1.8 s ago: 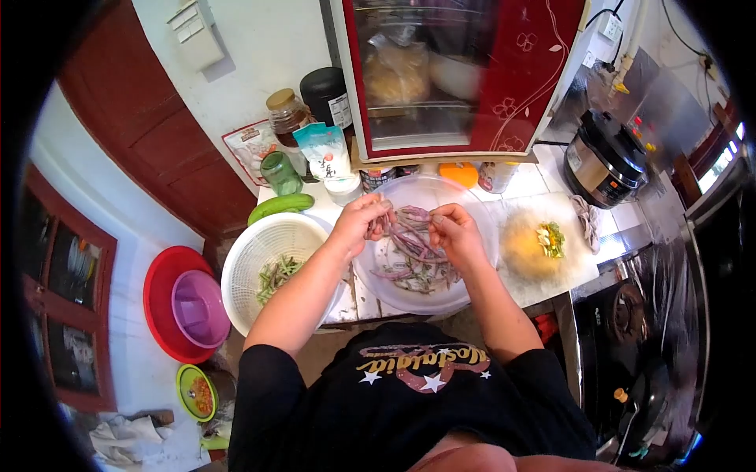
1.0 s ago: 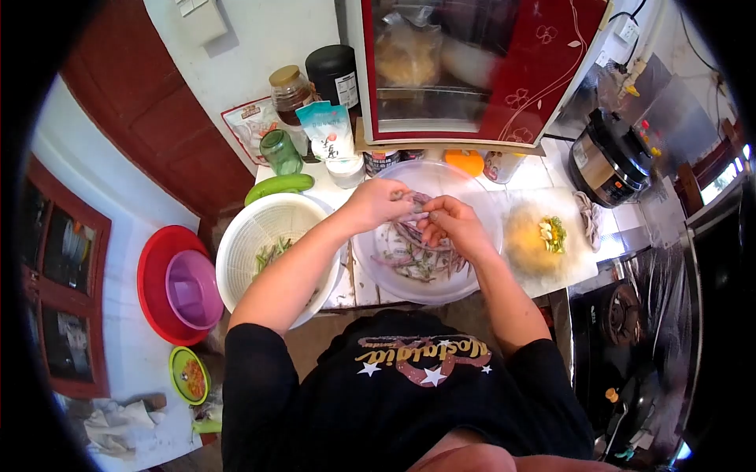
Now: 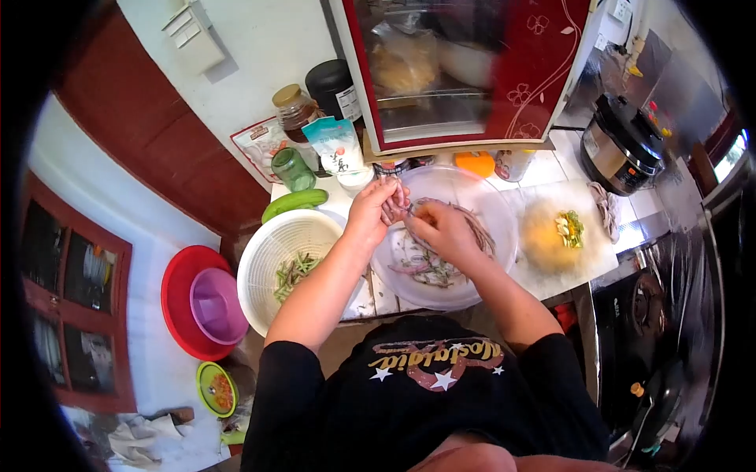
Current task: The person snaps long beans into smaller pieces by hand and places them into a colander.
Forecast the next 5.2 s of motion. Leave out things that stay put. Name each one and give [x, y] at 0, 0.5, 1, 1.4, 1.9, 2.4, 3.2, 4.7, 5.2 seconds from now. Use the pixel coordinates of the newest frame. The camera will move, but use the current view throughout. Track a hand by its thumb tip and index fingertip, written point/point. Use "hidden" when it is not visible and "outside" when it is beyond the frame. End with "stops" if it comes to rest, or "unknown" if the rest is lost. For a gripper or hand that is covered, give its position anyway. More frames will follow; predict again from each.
purple long bean: [397, 210] [395, 207] [305, 275] hidden hidden hidden hidden hidden hidden
purple long bean: hidden hidden hidden [430, 200] [470, 189] [458, 188] [416, 195] [463, 190] [411, 211]
left hand: [391, 181]/[397, 187] [399, 203]/[401, 200] [313, 274]/[311, 260] [385, 243]/[388, 221] [454, 233]/[459, 222] [431, 213]/[438, 211] [365, 185]/[367, 179] [353, 169]/[359, 172] [397, 182]/[399, 181]
right hand: [415, 220]/[420, 223] [431, 215]/[430, 213] [411, 264]/[409, 261] [441, 184]/[439, 190] [509, 161]/[504, 162] [518, 169]/[511, 167] [449, 198]/[447, 201] [458, 191]/[464, 190] [405, 225]/[407, 224]

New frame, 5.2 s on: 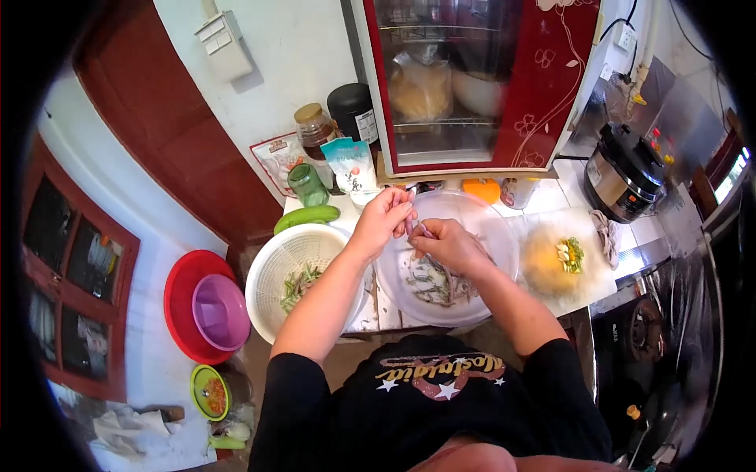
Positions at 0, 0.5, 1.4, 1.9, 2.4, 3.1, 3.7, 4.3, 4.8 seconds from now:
purple long bean: [421, 230] [430, 231] [425, 245] [447, 260] [432, 239] [424, 228] [423, 226] [442, 220] [426, 223]
left hand: [409, 203]/[410, 202] [399, 220]/[407, 218] [335, 164]/[343, 163] [393, 272]/[397, 262] [435, 233]/[435, 240] [424, 243]/[431, 246] [405, 234]/[403, 237] [437, 234]/[433, 234] [426, 236]/[425, 237]
right hand: [414, 242]/[416, 242] [438, 204]/[437, 204] [426, 219]/[425, 222] [437, 213]/[428, 220] [443, 267]/[440, 271] [447, 270]/[449, 267] [444, 219]/[439, 221] [449, 213]/[444, 213] [429, 249]/[431, 257]

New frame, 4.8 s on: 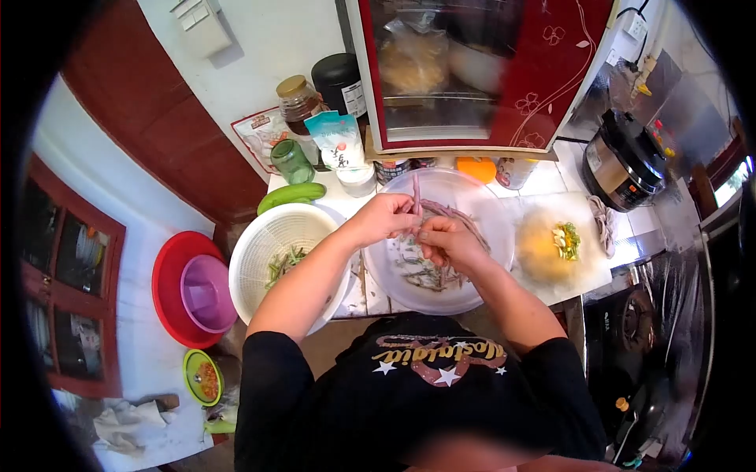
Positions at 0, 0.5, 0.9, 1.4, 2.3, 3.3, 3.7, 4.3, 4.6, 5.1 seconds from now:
purple long bean: [417, 205] [416, 222] [422, 210] [434, 211] [419, 221] [418, 217] [402, 200] [309, 260] hidden hidden
short purple bean piece: hidden hidden hidden hidden hidden hidden hidden hidden [422, 243] [412, 222]
left hand: [418, 220]/[417, 221] [410, 236]/[416, 237] [408, 217]/[410, 220] [385, 167]/[390, 175] [423, 218]/[425, 218] [415, 220]/[414, 216] [399, 172]/[399, 169] [314, 261]/[312, 251] [346, 246]/[344, 236] [398, 220]/[404, 220]
right hand: [420, 234]/[422, 242] [452, 212]/[450, 202] [443, 218]/[444, 217] [448, 224]/[448, 224] [411, 244]/[413, 254] [425, 222]/[422, 221] [422, 217]/[420, 220] [430, 262]/[430, 263] [428, 262]/[427, 264] [428, 232]/[429, 230]

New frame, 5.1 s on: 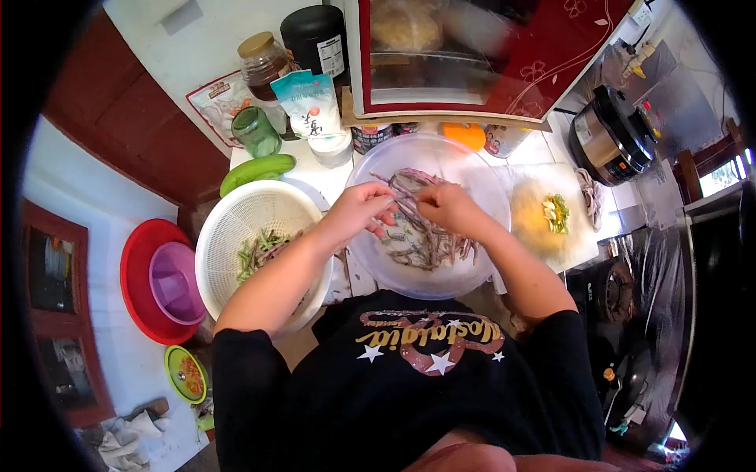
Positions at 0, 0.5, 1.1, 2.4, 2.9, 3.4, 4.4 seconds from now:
short purple bean piece: [403, 197] [405, 207] [387, 198] hidden hidden hidden hidden
purple long bean: hidden hidden hidden [471, 162] [494, 176] [494, 172] [486, 187]
left hand: [389, 197]/[395, 196] [402, 206]/[402, 207] [390, 196]/[394, 197] [404, 189]/[406, 180] [413, 212]/[410, 204] [439, 207]/[433, 204] [415, 200]/[420, 194]
right hand: [421, 208]/[421, 206] [415, 217]/[418, 218] [416, 240]/[413, 239] [466, 171]/[470, 166] [498, 162]/[501, 161] [507, 155]/[509, 154] [485, 165]/[475, 160]

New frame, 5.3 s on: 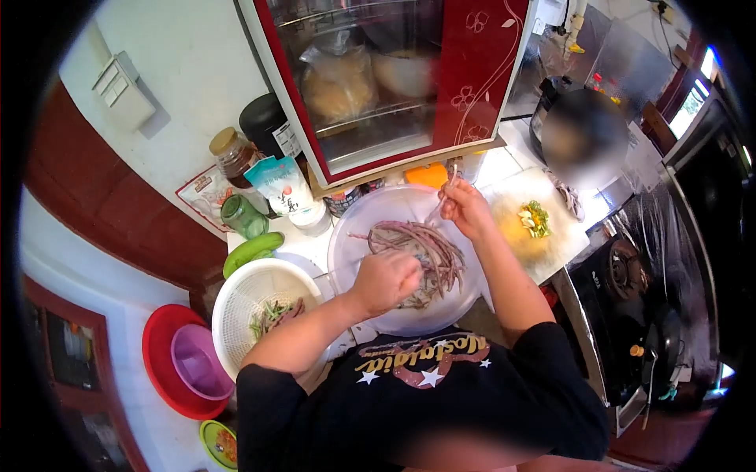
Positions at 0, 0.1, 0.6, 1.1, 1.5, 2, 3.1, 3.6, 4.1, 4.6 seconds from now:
purple long bean: [439, 206] [432, 214] [413, 218] [395, 232] [393, 243] [287, 310] hidden hidden hidden hidden
thin dark purple long bean: hidden hidden hidden hidden hidden hidden [366, 230] [420, 192] [366, 217] [407, 218]
left hand: [418, 269]/[413, 266] [398, 232]/[393, 233] [410, 238]/[408, 238] [392, 225]/[390, 234] [391, 248]/[387, 243] [290, 232]/[291, 232] [349, 215]/[350, 216] [370, 231]/[374, 227] [398, 241]/[413, 245] [394, 261]/[402, 263]
right hand: [443, 190]/[442, 190] [438, 195]/[437, 195] [425, 203]/[425, 204] [403, 228]/[401, 226] [401, 245]/[405, 249] [391, 265]/[389, 264] [378, 243]/[386, 237] [410, 205]/[412, 205] [406, 252]/[390, 230] [414, 199]/[410, 201]

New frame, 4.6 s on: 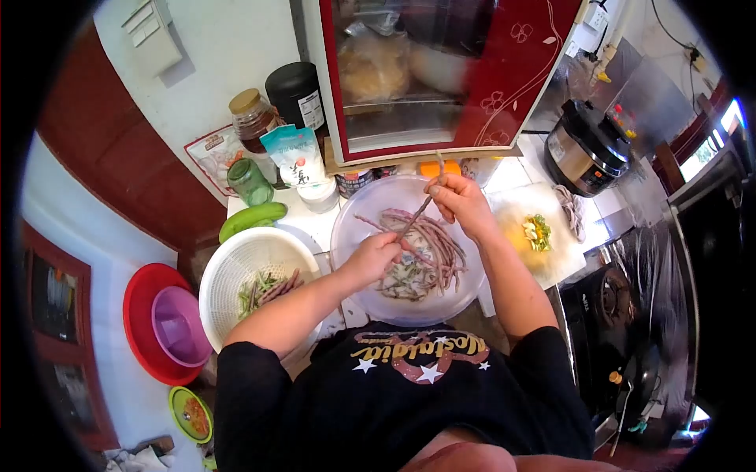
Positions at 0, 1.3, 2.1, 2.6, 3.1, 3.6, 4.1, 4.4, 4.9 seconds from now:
thin dark purple long bean: [423, 206] [444, 209] [372, 209] [328, 216] hidden hidden hidden hidden hidden
pink-purple long bean: hidden hidden hidden hidden [430, 179] [383, 229] [385, 228] [387, 224] [381, 216]
left hand: [402, 248]/[410, 251] [425, 215]/[427, 210] [369, 170]/[371, 172] [338, 194]/[337, 196] [427, 259]/[427, 256] [386, 250]/[390, 254] [399, 246]/[398, 250] [395, 257]/[398, 256] [380, 264]/[385, 257]
right hand: [433, 190]/[428, 190] [449, 199]/[448, 201] [424, 214]/[428, 212] [422, 248]/[422, 246] [422, 229]/[421, 225] [414, 273]/[412, 273] [409, 281]/[412, 278] [408, 280]/[408, 274] [437, 247]/[442, 243]

